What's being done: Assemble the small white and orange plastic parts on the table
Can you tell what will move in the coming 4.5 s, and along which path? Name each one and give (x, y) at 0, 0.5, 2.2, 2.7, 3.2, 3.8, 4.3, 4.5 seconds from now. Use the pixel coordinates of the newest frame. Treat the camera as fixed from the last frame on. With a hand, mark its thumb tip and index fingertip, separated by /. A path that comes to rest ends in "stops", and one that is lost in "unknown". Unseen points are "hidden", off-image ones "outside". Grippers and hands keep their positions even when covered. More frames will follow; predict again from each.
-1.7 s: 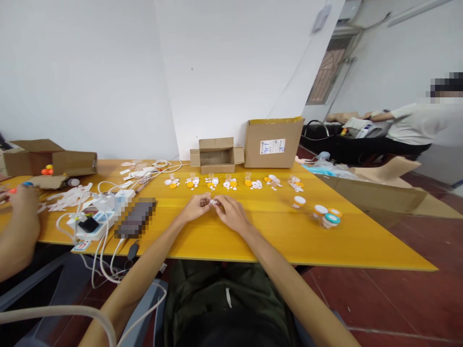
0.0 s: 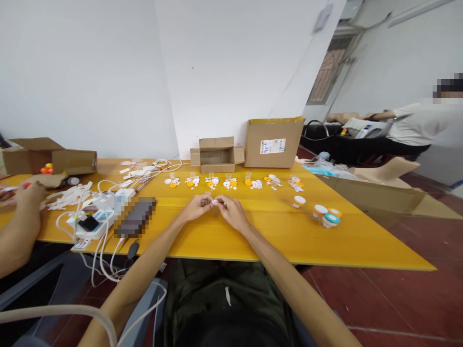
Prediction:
left hand: (217, 205)/(213, 208) (217, 205)/(213, 207) (215, 203)/(209, 205) (215, 203)/(210, 205) (215, 203)/(211, 205) (216, 205)/(212, 206) (200, 195)/(204, 194) (198, 198)/(201, 197)

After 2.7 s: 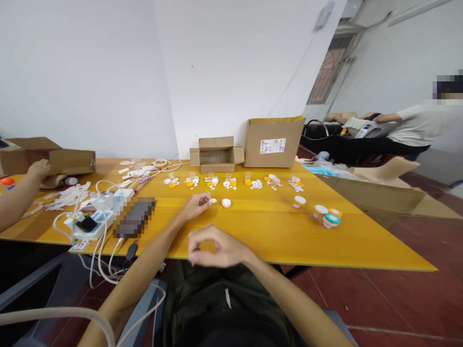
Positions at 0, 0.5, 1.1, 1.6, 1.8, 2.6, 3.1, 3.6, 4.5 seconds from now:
left hand: (215, 203)/(210, 206) (214, 203)/(211, 205) (215, 206)/(212, 206) (200, 195)/(203, 194) (198, 198)/(201, 197) (211, 197)/(208, 200) (214, 200)/(211, 200) stops
right hand: (186, 260)/(193, 268) (216, 201)/(213, 200) (214, 204)/(211, 205) (216, 205)/(212, 205) (216, 204)/(212, 205) (215, 204)/(215, 205) (215, 203)/(210, 204) stops

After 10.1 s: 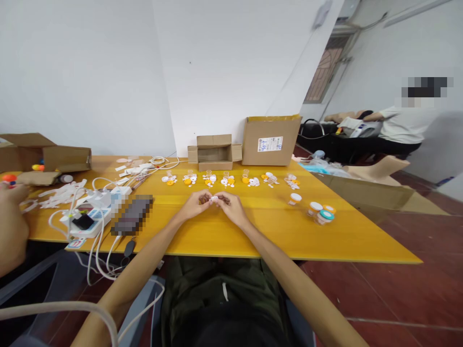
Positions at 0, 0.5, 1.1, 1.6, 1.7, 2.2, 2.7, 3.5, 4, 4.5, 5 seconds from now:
small white plastic toy figure: (214, 199) (218, 195) (224, 194) (220, 197) (219, 197) (215, 200) (214, 200) (213, 201) (213, 201) (213, 201) (212, 198)
right hand: (212, 199)/(210, 202) (217, 193)/(213, 194) (221, 195)/(220, 195) (216, 197)/(213, 197) (216, 197)/(212, 197) (213, 201)/(210, 202) (213, 202)/(208, 203) (214, 202)/(211, 205) (213, 201)/(212, 206) (211, 201)/(212, 205) (214, 194)/(214, 198)

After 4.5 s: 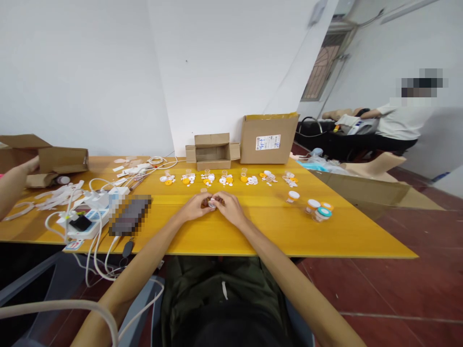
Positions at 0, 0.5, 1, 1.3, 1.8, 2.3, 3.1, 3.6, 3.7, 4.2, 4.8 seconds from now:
left hand: (215, 208)/(214, 205) (215, 204)/(214, 196) (215, 203)/(212, 195) (215, 203)/(212, 195) (215, 203)/(213, 196) (215, 204)/(213, 197) (215, 203)/(211, 198) (215, 203)/(211, 199) (215, 203)/(212, 199) stops

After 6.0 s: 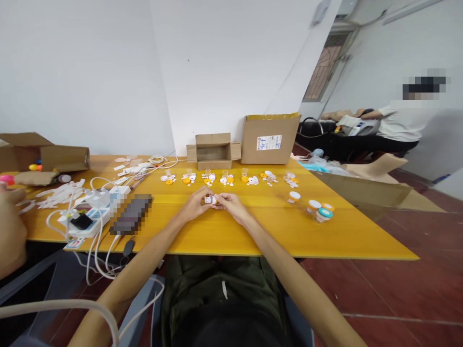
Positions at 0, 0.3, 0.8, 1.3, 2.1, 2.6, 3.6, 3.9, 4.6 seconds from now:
small white plastic toy figure: (208, 200) (209, 200) (208, 199) (208, 199) (208, 198) (205, 195) (192, 186) (193, 189) (201, 194)
round white plastic base: (213, 200) (214, 200) (212, 199) (212, 199) (212, 198) (208, 195) (194, 186) (195, 189) (202, 194)
left hand: (216, 204)/(215, 199) (216, 205)/(215, 199) (213, 202)/(213, 198) (215, 204)/(214, 197) (213, 204)/(215, 197) (210, 198)/(208, 194) (198, 190)/(195, 184) (199, 192)/(197, 186) (205, 198)/(206, 193)
right hand: (214, 197)/(211, 201) (214, 197)/(211, 203) (213, 197)/(209, 203) (213, 198)/(210, 201) (213, 197)/(209, 204) (214, 193)/(211, 203) (203, 200)/(198, 189) (204, 196)/(204, 191) (207, 195)/(206, 189)

